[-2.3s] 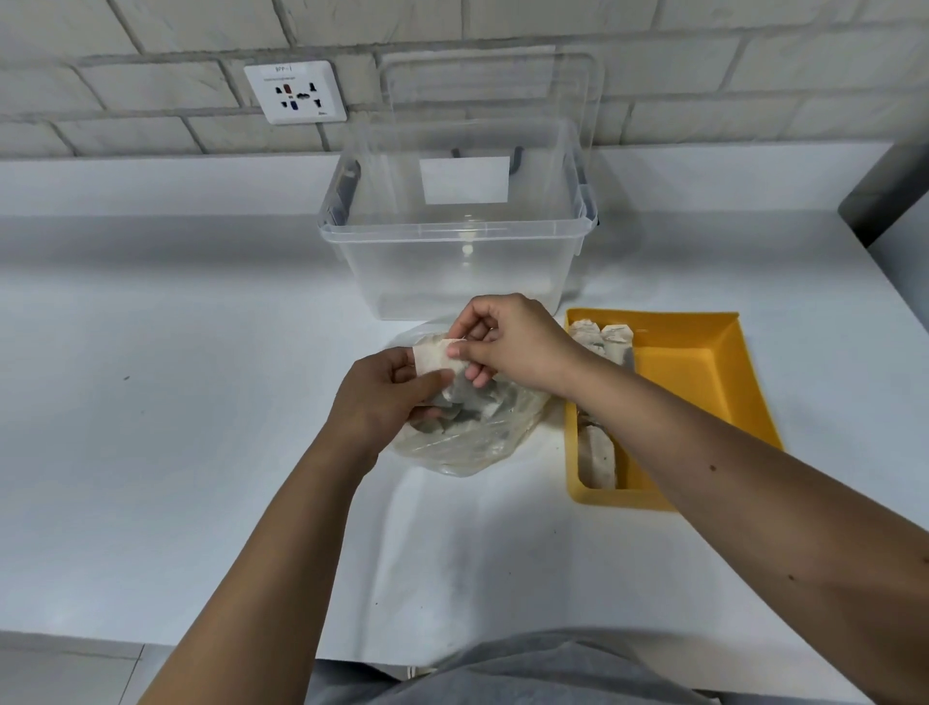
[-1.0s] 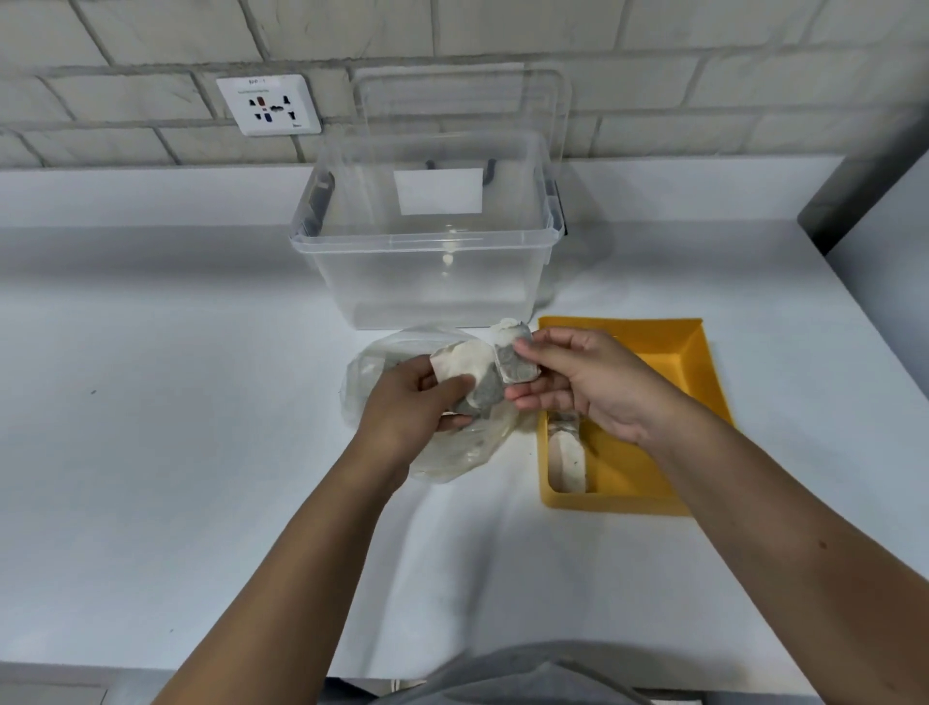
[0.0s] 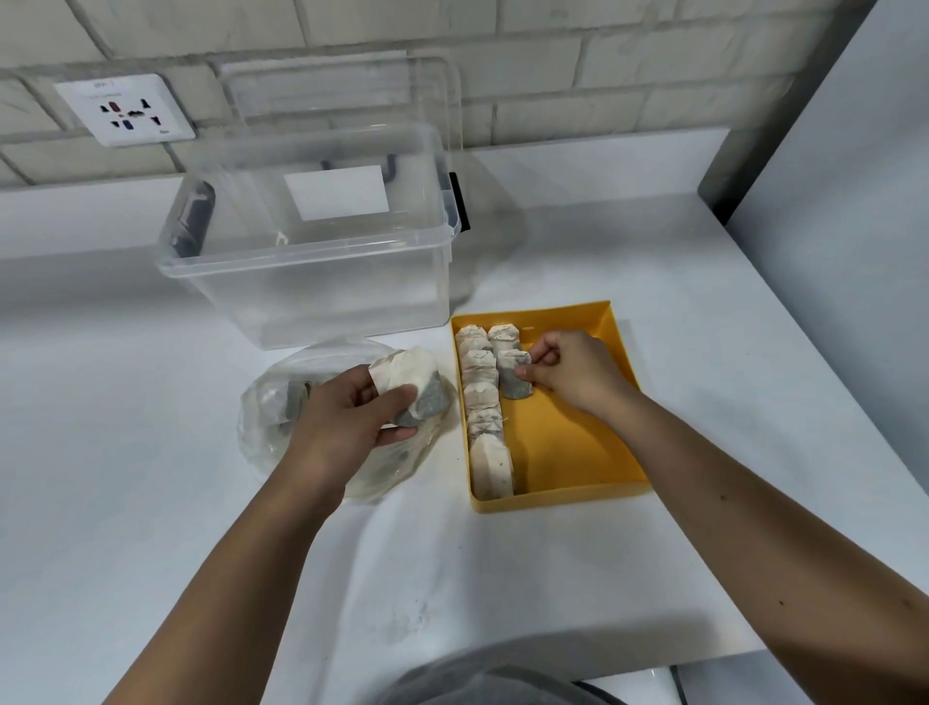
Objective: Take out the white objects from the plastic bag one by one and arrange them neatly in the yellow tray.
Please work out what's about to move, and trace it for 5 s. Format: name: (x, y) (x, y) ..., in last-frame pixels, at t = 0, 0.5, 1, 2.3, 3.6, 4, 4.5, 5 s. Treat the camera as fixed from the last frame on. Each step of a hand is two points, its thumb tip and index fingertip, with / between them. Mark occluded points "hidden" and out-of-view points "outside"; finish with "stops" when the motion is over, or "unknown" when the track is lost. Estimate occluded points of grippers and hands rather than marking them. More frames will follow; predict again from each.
white and grey sachet: (412, 385) (437, 387) (472, 388) (506, 387) stops
white and grey sachet: hidden hidden (436, 384) (435, 383) (452, 384) (534, 384) (518, 408) (484, 428)
left hand: (411, 390)/(414, 370) (434, 388)/(438, 374) (455, 387)/(438, 400) (436, 382)/(420, 395) (443, 382)/(444, 387) (427, 379)/(435, 377) (394, 394)/(398, 393) (289, 390)/(293, 384)
right hand: (513, 369)/(528, 362) (469, 363)/(483, 353) (477, 380)/(492, 381) (481, 352)/(485, 353) (488, 367)/(490, 363) (541, 372)/(551, 373) (518, 400)/(540, 389) (362, 408)/(356, 400)

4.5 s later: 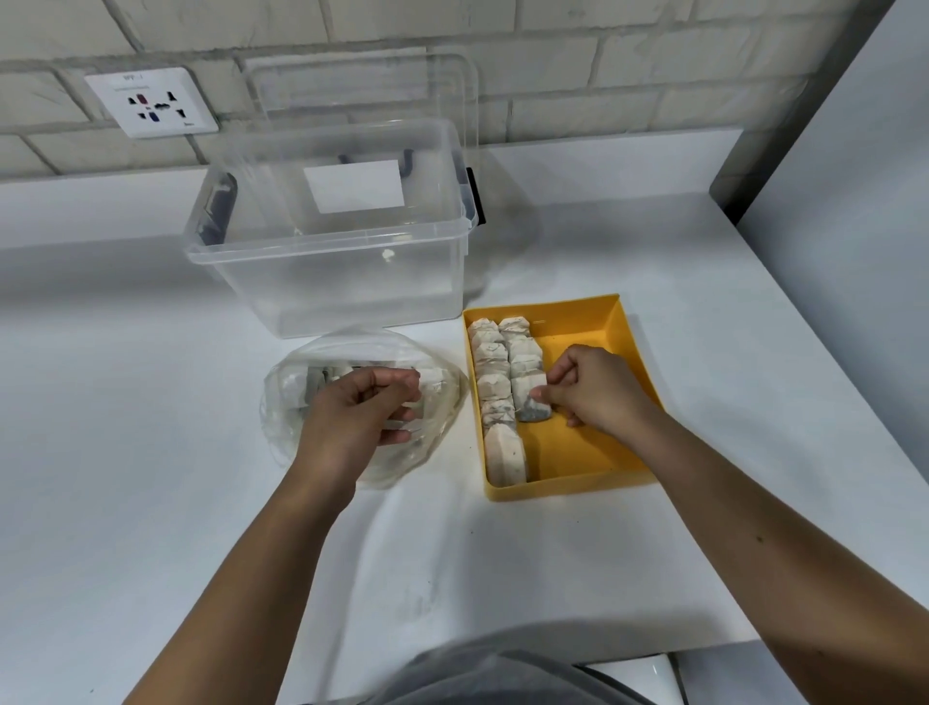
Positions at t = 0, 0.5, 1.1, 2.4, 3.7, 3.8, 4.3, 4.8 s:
white and grey sachet: hidden hidden hidden (344, 390) (356, 409) (355, 405) hidden hidden
white and grey sachet: hidden hidden (335, 409) (312, 378) (324, 376) (322, 374) (285, 371) (279, 369)
left hand: (410, 381)/(414, 380) (310, 375)/(314, 369) (327, 432)/(321, 395) (305, 376)/(325, 384) (328, 385)/(336, 407) (319, 381)/(338, 399) (298, 384)/(305, 380) (290, 383)/(298, 385)
right hand: (530, 391)/(551, 381) (379, 394)/(373, 386) (345, 396)/(335, 385) (351, 381)/(357, 367) (343, 389)/(338, 377) (340, 387)/(338, 374) (353, 363)/(350, 358) (349, 405)/(350, 398)

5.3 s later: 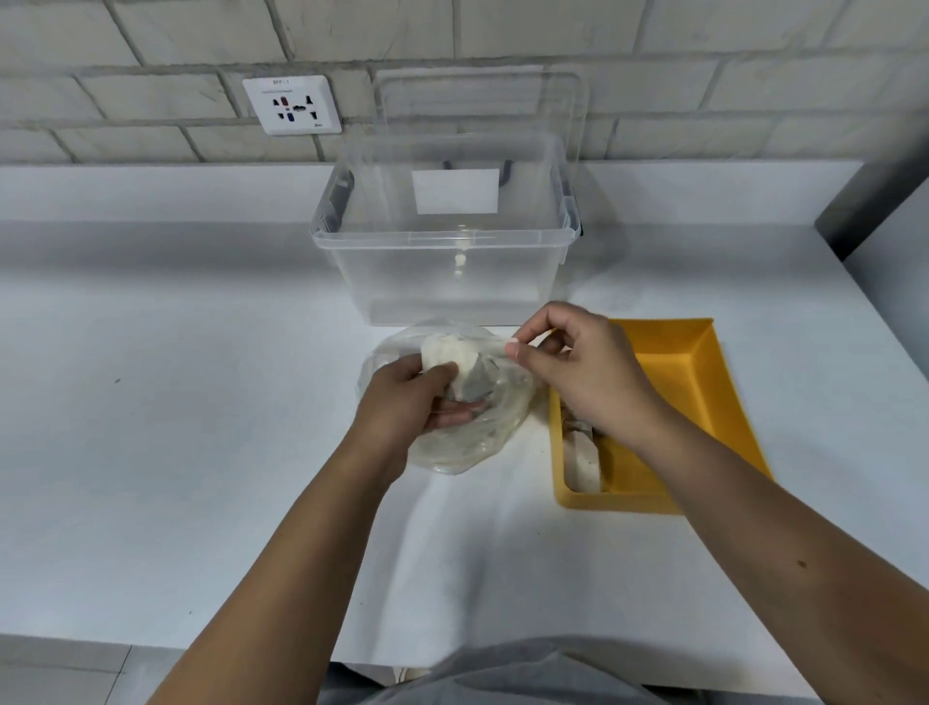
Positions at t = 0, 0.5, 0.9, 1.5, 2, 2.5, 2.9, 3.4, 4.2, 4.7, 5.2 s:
white and grey sachet: (467, 369) (549, 386) (612, 353) (637, 417) (640, 423) (667, 418) stops
white and grey sachet: (445, 370) (492, 374) (533, 377) (541, 383) (552, 392) (577, 402) (626, 432) (616, 440) (627, 421) stops
white and grey sachet: hidden hidden hidden hidden hidden (544, 383) (546, 383) (553, 395) (601, 386) (619, 459) (621, 447)
white and grey sachet: hidden hidden hidden hidden hidden hidden hidden (527, 372) (545, 386) (538, 385) (538, 385)
left hand: (452, 369)/(464, 369) (528, 380)/(531, 373) (537, 381)/(539, 372) (525, 377)/(532, 378) (541, 384)/(545, 382) (544, 380)/(547, 382) (537, 372)/(543, 382) (544, 384)/(542, 391) (547, 385)/(540, 394) (536, 381)/(531, 394) (536, 381)/(531, 394)
right hand: (508, 345)/(520, 346) (538, 372)/(545, 360) (601, 351)/(607, 352) (620, 420)/(634, 425) (616, 399)/(633, 402) (577, 394)/(585, 392) (630, 422)/(636, 428) (620, 435)/(630, 438) (595, 388)/(610, 388) (617, 468)/(630, 464) (615, 435)/(634, 434)

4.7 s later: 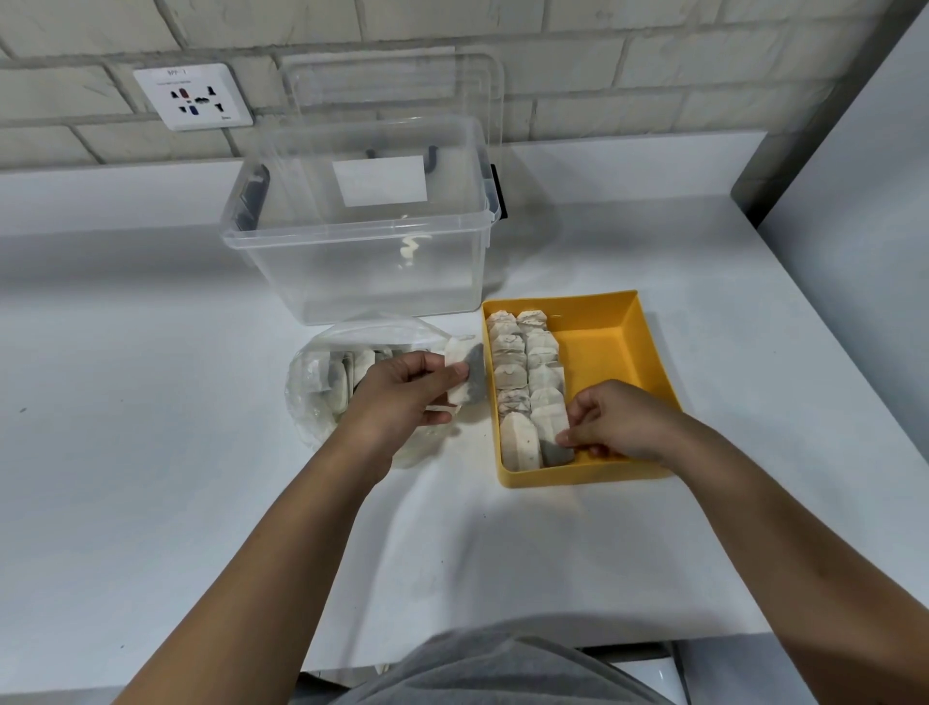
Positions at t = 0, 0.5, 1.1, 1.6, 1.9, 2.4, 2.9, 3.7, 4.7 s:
white and grey sachet: (464, 371) (465, 370) (500, 374) (513, 387) (568, 416) (549, 418) stops
white sachet: hidden hidden hidden hidden hidden hidden (369, 401) (341, 386) (335, 363)
left hand: (465, 367)/(460, 380) (465, 367)/(460, 380) (494, 372)/(493, 377) (508, 379)/(507, 385) (456, 367)/(461, 370) (369, 346)/(375, 345) (360, 402)/(366, 386) (328, 374)/(330, 353) (337, 350)/(343, 361)
right hand: (555, 444)/(568, 438) (551, 412)/(570, 409) (513, 374)/(517, 367) (511, 396)/(524, 388) (567, 422)/(586, 420) (524, 375)/(542, 359) (390, 411)/(384, 398) (401, 425)/(379, 400) (352, 370)/(364, 369)

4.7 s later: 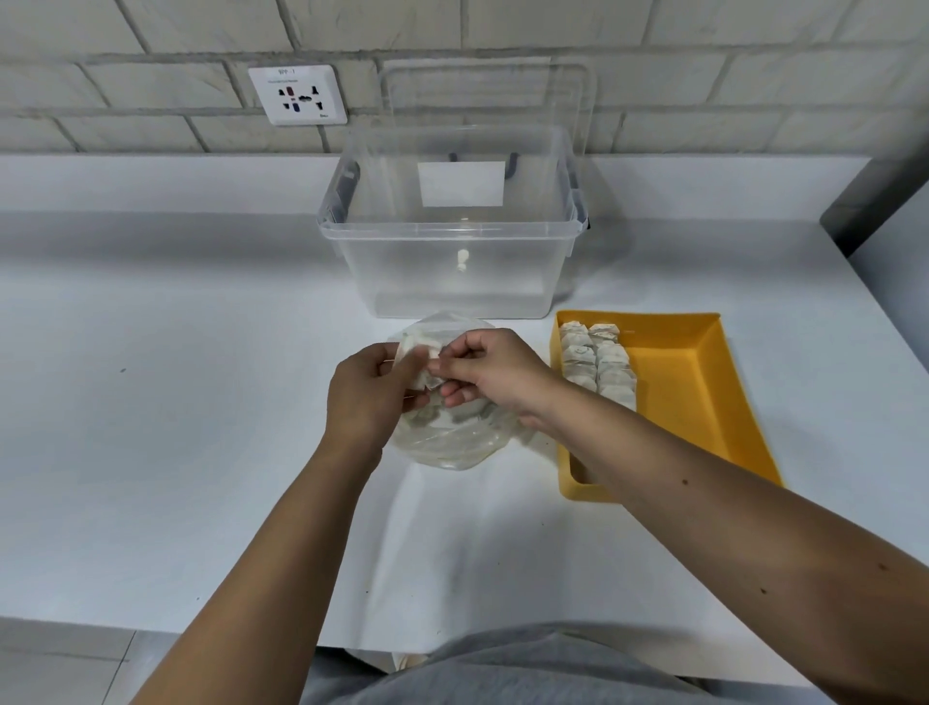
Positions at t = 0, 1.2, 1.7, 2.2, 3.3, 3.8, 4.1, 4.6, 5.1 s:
white sachet: (430, 369) (537, 339) (649, 434) (630, 448) (632, 457) (632, 460) (632, 460) hidden hidden
white sachet: (414, 356) (495, 366) (547, 378) (542, 381) (555, 388) (569, 396) (610, 400) (632, 460) (625, 452)
left hand: (417, 344)/(421, 355) (483, 355)/(494, 360) (528, 362)/(531, 373) (524, 367)/(525, 376) (551, 373)/(552, 383) (561, 383)/(562, 388) (597, 391)/(591, 394) (534, 383)/(542, 384) (467, 357)/(469, 363)
right hand: (430, 364)/(440, 365) (552, 348)/(554, 337) (634, 450)/(663, 452) (617, 465)/(643, 455) (635, 465)/(648, 454) (623, 437)/(640, 414) (600, 413)/(611, 408) (625, 477)/(648, 471) (505, 388)/(496, 371)

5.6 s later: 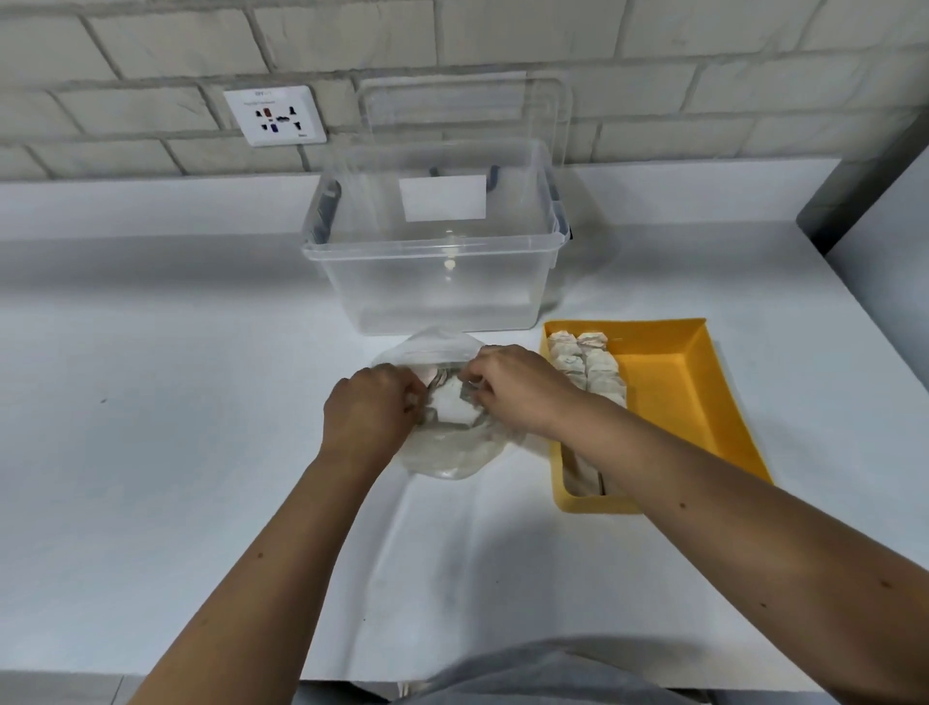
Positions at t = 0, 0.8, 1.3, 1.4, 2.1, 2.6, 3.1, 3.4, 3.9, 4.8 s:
bunch of white and grey sachets: hidden (422, 400) (374, 380) (376, 378) (418, 367) (399, 378) (433, 387) (410, 386) (396, 386) (553, 390)
left hand: (417, 402)/(422, 393) (426, 400)/(414, 399) (397, 387)/(379, 387) (392, 384)/(384, 386) (425, 374)/(427, 371) (388, 374)/(392, 375) (404, 373)/(423, 383) (402, 373)/(404, 385) (392, 394)/(385, 379) (559, 389)/(553, 381)
right hand: (472, 391)/(468, 387) (447, 394)/(438, 389) (434, 425)/(440, 416) (454, 414)/(458, 400) (432, 373)/(436, 358) (435, 417)/(450, 408) (446, 388)/(443, 371) (443, 365)/(443, 361) (446, 407)/(460, 406) (671, 375)/(666, 371)

